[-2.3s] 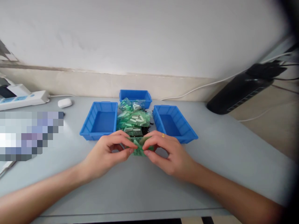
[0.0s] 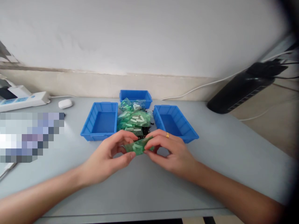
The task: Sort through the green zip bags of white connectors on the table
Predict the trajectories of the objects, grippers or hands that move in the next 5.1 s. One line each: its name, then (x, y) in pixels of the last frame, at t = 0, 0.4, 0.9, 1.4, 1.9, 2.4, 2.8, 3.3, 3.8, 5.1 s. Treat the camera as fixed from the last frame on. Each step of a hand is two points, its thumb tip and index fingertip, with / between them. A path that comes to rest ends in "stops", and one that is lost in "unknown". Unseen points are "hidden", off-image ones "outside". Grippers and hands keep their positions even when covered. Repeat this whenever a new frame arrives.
green zip bag of white connectors: (138, 147) (137, 148) (148, 144) (144, 141) (143, 145) (144, 143) (143, 144) (141, 143) (141, 142) (140, 151)
left hand: (134, 153)/(138, 142) (136, 156)/(136, 154) (138, 163)/(146, 144) (134, 148)/(133, 144) (134, 147)/(124, 160) (134, 145)/(133, 143) (133, 146)/(135, 142) (127, 145)/(135, 137) (132, 142)/(124, 155) (137, 154)/(141, 149)
right hand: (148, 151)/(146, 152) (145, 149)/(143, 149) (143, 155)/(140, 141) (145, 147)/(139, 137) (145, 151)/(140, 136) (151, 144)/(148, 120) (149, 143)/(143, 139) (156, 150)/(139, 135) (147, 146)/(151, 161) (142, 157)/(135, 151)

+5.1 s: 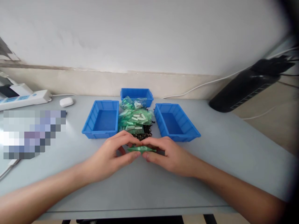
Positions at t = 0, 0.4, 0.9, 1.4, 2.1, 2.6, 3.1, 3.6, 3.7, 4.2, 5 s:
green zip bag of white connectors: (142, 149) (140, 142) (143, 143) (144, 144) (143, 145) (144, 144) (145, 144) (146, 137) (146, 136) (142, 146) (141, 148)
left hand: (139, 152)/(142, 147) (138, 150)/(138, 150) (137, 152)/(135, 152) (137, 154)/(130, 160) (137, 154)/(130, 160) (137, 154)/(132, 160) (137, 149)/(132, 160) (139, 144)/(132, 154) (139, 141)/(130, 152) (134, 150)/(126, 157) (132, 152)/(132, 158)
right hand: (143, 154)/(136, 149) (143, 147)/(147, 162) (143, 152)/(143, 150) (144, 152)/(141, 133) (144, 151)/(141, 136) (144, 150)/(142, 137) (144, 146)/(146, 141) (148, 136)/(148, 137) (148, 136)/(145, 135) (143, 152)/(140, 150) (144, 150)/(147, 159)

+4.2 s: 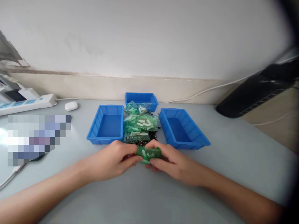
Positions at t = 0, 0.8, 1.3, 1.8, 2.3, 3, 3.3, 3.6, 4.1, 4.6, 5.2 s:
green zip bag of white connectors: (148, 154) (147, 156) (148, 157) (148, 154) (147, 156) (149, 157) (148, 155) (148, 154) (147, 158) (147, 161) (147, 162)
left hand: (140, 159)/(132, 166) (138, 161)/(137, 167) (138, 162)/(136, 168) (141, 161)/(134, 169) (146, 171)/(141, 174) (142, 159)/(138, 164) (140, 153)/(137, 159) (141, 155)/(138, 158) (143, 162)/(143, 164) (143, 166)/(144, 163) (142, 163)/(145, 159)
right hand: (150, 161)/(146, 159) (151, 159)/(153, 169) (150, 161)/(160, 173) (152, 158)/(158, 169) (148, 180)/(151, 169) (151, 158)/(146, 153) (153, 156)/(153, 157) (153, 156)/(153, 158) (152, 160)/(147, 162) (154, 164)/(145, 161) (151, 163)/(146, 160)

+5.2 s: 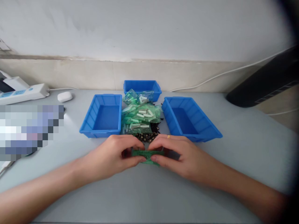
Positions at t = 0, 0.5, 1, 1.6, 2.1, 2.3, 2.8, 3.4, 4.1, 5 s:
green zip bag of white connectors: (148, 156) (148, 157) (148, 151) (149, 138) (153, 141) (150, 136) (150, 138) (152, 142) (153, 142) (154, 140)
left hand: (143, 158)/(145, 153) (142, 159)/(140, 157) (140, 152)/(140, 152) (136, 141)/(144, 138) (138, 144)/(144, 128) (140, 147)/(142, 145) (138, 151)/(153, 148) (135, 143)/(143, 139) (136, 140)/(139, 139) (143, 159)/(157, 153)
right hand: (153, 157)/(146, 154) (154, 157)/(147, 155) (155, 152)/(149, 153) (168, 154)/(154, 143) (180, 179)/(177, 180) (159, 161)/(154, 149) (152, 167)/(153, 155) (156, 146)/(156, 154) (162, 145)/(163, 144) (153, 166)/(156, 159)

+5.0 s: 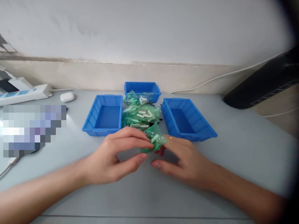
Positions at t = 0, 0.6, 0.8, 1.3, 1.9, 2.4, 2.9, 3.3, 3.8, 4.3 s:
green zip bag of white connectors: (154, 138) (158, 141) (154, 141) (151, 138) (147, 140) (154, 137) (153, 137) (153, 140) (161, 145) (165, 135)
left hand: (143, 156)/(156, 150) (137, 148)/(155, 135) (138, 142)/(143, 131) (133, 138)/(144, 135) (144, 156)/(150, 149) (138, 146)/(147, 142) (136, 139)/(145, 133) (137, 141)/(147, 137) (140, 149)/(142, 151) (139, 150)/(130, 160)
right hand: (153, 163)/(155, 157) (160, 149)/(160, 156) (160, 149)/(160, 156) (172, 140)/(166, 143) (151, 161)/(148, 151) (158, 141)/(153, 143) (170, 145)/(154, 135) (167, 142)/(157, 139) (175, 145)/(166, 144) (176, 137)/(169, 135)

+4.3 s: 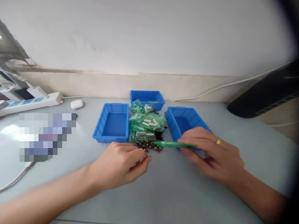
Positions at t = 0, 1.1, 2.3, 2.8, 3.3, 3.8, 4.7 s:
green zip bag of white connectors: (150, 122) (150, 122) (149, 143) (156, 148) (155, 154) (154, 156) (155, 154)
left hand: (146, 158)/(138, 168) (145, 170)/(134, 173) (150, 155)/(142, 163) (150, 155)/(143, 163) (150, 165)/(152, 157) (148, 164)/(152, 155) (148, 160)/(149, 163)

